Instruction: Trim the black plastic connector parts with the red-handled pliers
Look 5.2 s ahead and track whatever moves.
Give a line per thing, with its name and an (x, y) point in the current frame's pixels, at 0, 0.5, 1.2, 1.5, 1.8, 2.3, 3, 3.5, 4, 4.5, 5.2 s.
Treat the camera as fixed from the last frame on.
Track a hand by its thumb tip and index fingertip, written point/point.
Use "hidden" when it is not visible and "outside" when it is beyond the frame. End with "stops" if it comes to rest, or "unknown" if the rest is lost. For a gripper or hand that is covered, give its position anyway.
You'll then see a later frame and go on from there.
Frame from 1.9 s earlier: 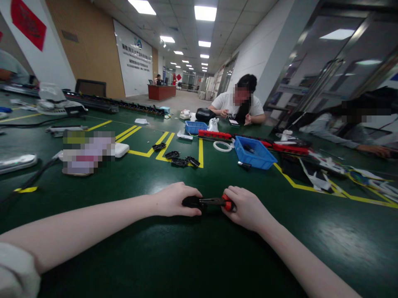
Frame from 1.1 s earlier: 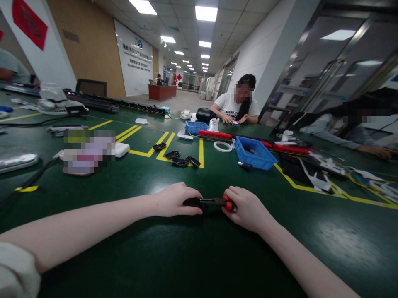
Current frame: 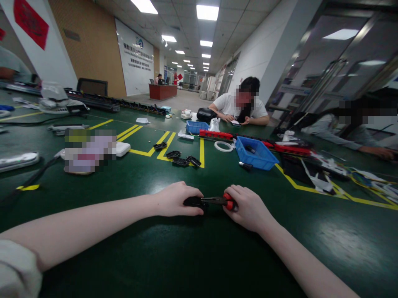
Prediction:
right hand: (226, 205)/(225, 200) (226, 205)/(225, 200) (227, 203)/(225, 196) (227, 202)/(225, 196) (226, 203)/(224, 196) (225, 201)/(223, 193) (222, 203)/(226, 196) (220, 208)/(224, 200) (218, 207)/(225, 201) (217, 209)/(225, 202) (218, 191)/(225, 206)

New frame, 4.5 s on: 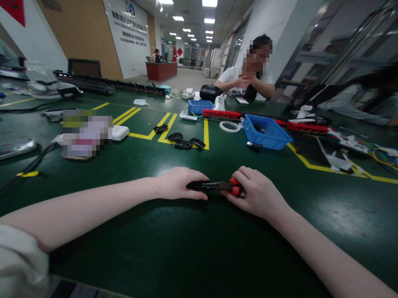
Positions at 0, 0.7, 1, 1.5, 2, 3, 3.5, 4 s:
black plastic connector part: (198, 186) (199, 188) (200, 187) (201, 186) (200, 185) (199, 185) (202, 183) (205, 181)
right hand: (224, 191)/(233, 184) (226, 173)/(233, 187) (227, 172)/(233, 185) (236, 172)/(232, 175) (234, 192)/(231, 169) (240, 195)/(234, 175) (232, 191)/(231, 173) (240, 191)/(232, 175)

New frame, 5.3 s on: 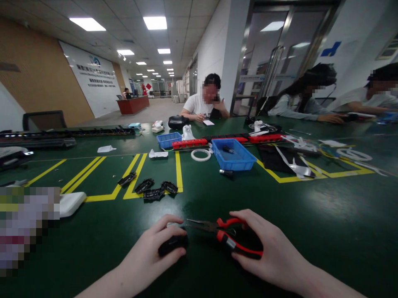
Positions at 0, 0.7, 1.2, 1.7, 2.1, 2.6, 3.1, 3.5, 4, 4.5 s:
red-handled pliers: (223, 231) (227, 226) (226, 226) (223, 228) (224, 232) (225, 235) (224, 245) stops
black plastic connector part: (173, 244) (179, 235) (180, 228) (179, 229) (179, 232) (176, 242) (181, 256) (184, 257) (182, 256) (177, 251)
left hand: (181, 248)/(189, 238) (189, 240)/(191, 225) (185, 233)/(189, 218) (186, 234)/(190, 218) (185, 238)/(188, 204) (179, 264)/(194, 212) (189, 286)/(200, 219) (197, 284)/(196, 228) (193, 285)/(199, 229) (178, 286)/(191, 230)
right hand: (238, 250)/(228, 215) (239, 239)/(233, 210) (238, 241)/(231, 209) (235, 243)/(229, 212) (236, 250)/(227, 218) (236, 248)/(230, 221) (238, 256)/(227, 227) stops

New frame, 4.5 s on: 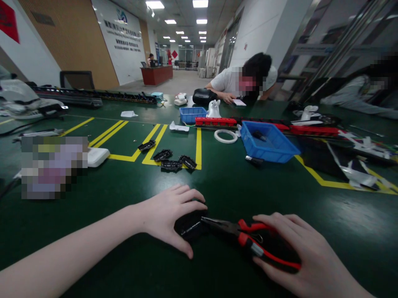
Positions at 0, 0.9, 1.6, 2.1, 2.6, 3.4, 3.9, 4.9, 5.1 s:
black plastic connector part: (192, 225) (197, 219) (196, 217) (196, 215) (197, 219) stops
left hand: (190, 257)/(208, 210) (203, 233)/(194, 217) (202, 233)/(192, 217) (202, 230)/(190, 217) (203, 233)/(190, 219) (204, 234)/(189, 219) (201, 230)/(190, 219) (201, 234)/(190, 220) (201, 233)/(189, 220)
right hand: (259, 249)/(254, 219) (262, 244)/(258, 214) (262, 244)/(259, 215) (262, 242)/(259, 212) (255, 245)/(253, 215) (258, 243)/(255, 211) (258, 242)/(256, 210) (259, 246)/(253, 214) (259, 243)/(255, 213)

